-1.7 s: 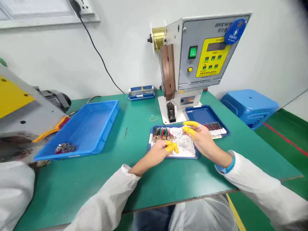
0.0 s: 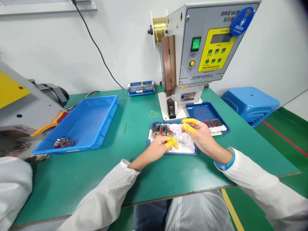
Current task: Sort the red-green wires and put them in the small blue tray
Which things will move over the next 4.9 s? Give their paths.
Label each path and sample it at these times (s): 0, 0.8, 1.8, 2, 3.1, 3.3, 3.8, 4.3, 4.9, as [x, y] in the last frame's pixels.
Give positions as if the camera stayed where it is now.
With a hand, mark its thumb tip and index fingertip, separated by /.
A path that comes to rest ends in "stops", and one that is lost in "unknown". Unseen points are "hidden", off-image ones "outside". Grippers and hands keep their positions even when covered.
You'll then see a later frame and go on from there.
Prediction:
left hand: [176, 146]/[175, 151] [176, 145]/[174, 149] [174, 136]/[175, 139] [175, 139]/[176, 139] [177, 152]/[180, 158] [177, 153]/[180, 158] [176, 152]/[180, 158] [176, 152]/[180, 158] [178, 150]/[180, 155]
right hand: [184, 127]/[184, 122] [183, 125]/[183, 121] [180, 135]/[178, 127] [180, 138]/[177, 135] [184, 127]/[186, 122] [183, 127]/[185, 123] [183, 129]/[185, 124] [181, 131]/[183, 127] [185, 126]/[183, 125]

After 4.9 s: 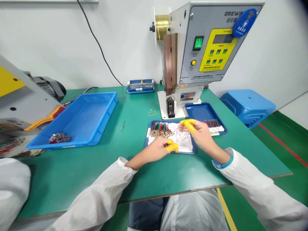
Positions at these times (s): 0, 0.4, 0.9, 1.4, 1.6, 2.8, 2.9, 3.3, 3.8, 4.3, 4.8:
left hand: [176, 149]/[177, 153] [176, 140]/[177, 144] [177, 142]/[176, 141] [174, 138]/[174, 142] [174, 138]/[175, 142] [174, 139]/[173, 147] [174, 139]/[175, 146] [173, 134]/[173, 139] [176, 139]/[173, 143] [174, 142]/[174, 147] [175, 144]/[175, 150]
right hand: [184, 125]/[182, 124] [177, 136]/[175, 133] [178, 133]/[177, 131] [178, 133]/[177, 129] [178, 134]/[178, 128] [178, 136]/[176, 133] [177, 137]/[176, 134] [177, 135]/[177, 133] [175, 137]/[174, 135] [175, 138]/[175, 136] [176, 139]/[175, 137]

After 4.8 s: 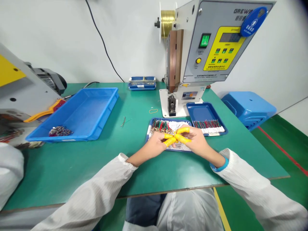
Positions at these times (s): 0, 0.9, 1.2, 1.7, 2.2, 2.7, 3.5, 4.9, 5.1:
red-green wire with white sleeves: [175, 132] [177, 128] [178, 129] [179, 127] [179, 129] [181, 128] [210, 121] hidden hidden
left hand: [176, 142]/[175, 148] [175, 134]/[172, 142] [176, 135]/[173, 143] [176, 137]/[176, 138] [178, 140]/[175, 137] [179, 141]/[175, 141] [172, 134]/[174, 137] [181, 157]/[179, 155] [180, 158]/[179, 156]
right hand: [176, 137]/[176, 135] [177, 136]/[175, 134] [177, 135]/[176, 132] [178, 134]/[179, 133] [177, 136]/[178, 134] [179, 134]/[181, 132] [209, 120]/[211, 120] [213, 116]/[210, 113] [210, 118]/[208, 115]

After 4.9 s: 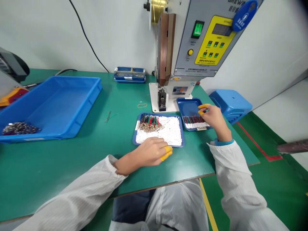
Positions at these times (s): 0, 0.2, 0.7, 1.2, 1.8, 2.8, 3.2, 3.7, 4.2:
red-green wire with white sleeves: hidden hidden hidden hidden hidden [195, 121] [192, 113] [170, 127] [167, 130]
left hand: [170, 153]/[168, 151] [169, 154]/[168, 152] [169, 154]/[167, 152] [168, 154]/[164, 153] [169, 154]/[163, 154] [169, 154]/[164, 154] [170, 145]/[172, 147] [170, 134]/[169, 142] [170, 137]/[167, 141]
right hand: [201, 112]/[199, 109] [198, 114]/[196, 111] [199, 119]/[196, 114] [197, 119]/[195, 115] [197, 122]/[194, 118] [199, 124]/[194, 119] [192, 113]/[192, 106] [170, 129]/[172, 121] [168, 132]/[169, 125]

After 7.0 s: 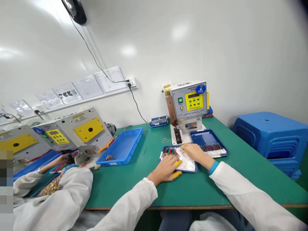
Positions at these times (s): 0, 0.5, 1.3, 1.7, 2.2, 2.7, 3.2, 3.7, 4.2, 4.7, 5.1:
red-green wire with bare metal leads: hidden hidden [174, 153] [176, 157] [176, 157] [179, 150] [176, 154] [178, 153] stops
left hand: [181, 174]/[182, 163] [180, 160]/[181, 155] [177, 158]/[176, 165] [177, 162]/[175, 169] [175, 159]/[169, 164] [173, 154]/[170, 162] [175, 155]/[171, 163] [176, 159]/[171, 165] [178, 161]/[174, 168] [179, 160]/[177, 167] [179, 159]/[177, 165]
right hand: [187, 151]/[182, 150] [181, 142]/[181, 140] [172, 154]/[176, 159] [176, 157]/[180, 163] [177, 153]/[184, 161] [183, 144]/[187, 152] [178, 156]/[182, 160] [181, 148]/[187, 154] [188, 149]/[183, 146] [187, 150]/[183, 148] [182, 151]/[182, 147]

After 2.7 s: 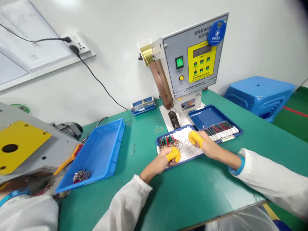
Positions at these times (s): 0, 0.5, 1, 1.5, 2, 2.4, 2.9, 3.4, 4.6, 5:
red-green wire with bare metal leads: [184, 144] [181, 150] [185, 148] [188, 148] [188, 148] [186, 147] [185, 146] [185, 142] stops
left hand: [179, 153]/[175, 162] [183, 154]/[178, 165] [186, 160]/[178, 168] [187, 160]/[183, 170] [187, 157]/[186, 167] [186, 155]/[185, 164] [185, 153]/[184, 163] [184, 151]/[184, 160] [185, 154]/[185, 161] [185, 154]/[185, 162]
right hand: [189, 134]/[197, 144] [184, 152]/[191, 157] [188, 141]/[197, 147] [193, 137]/[185, 134] [191, 138]/[185, 137] [187, 142]/[183, 136] [188, 144]/[184, 140] [186, 137]/[183, 132] [188, 131]/[185, 128] [187, 131]/[185, 130]

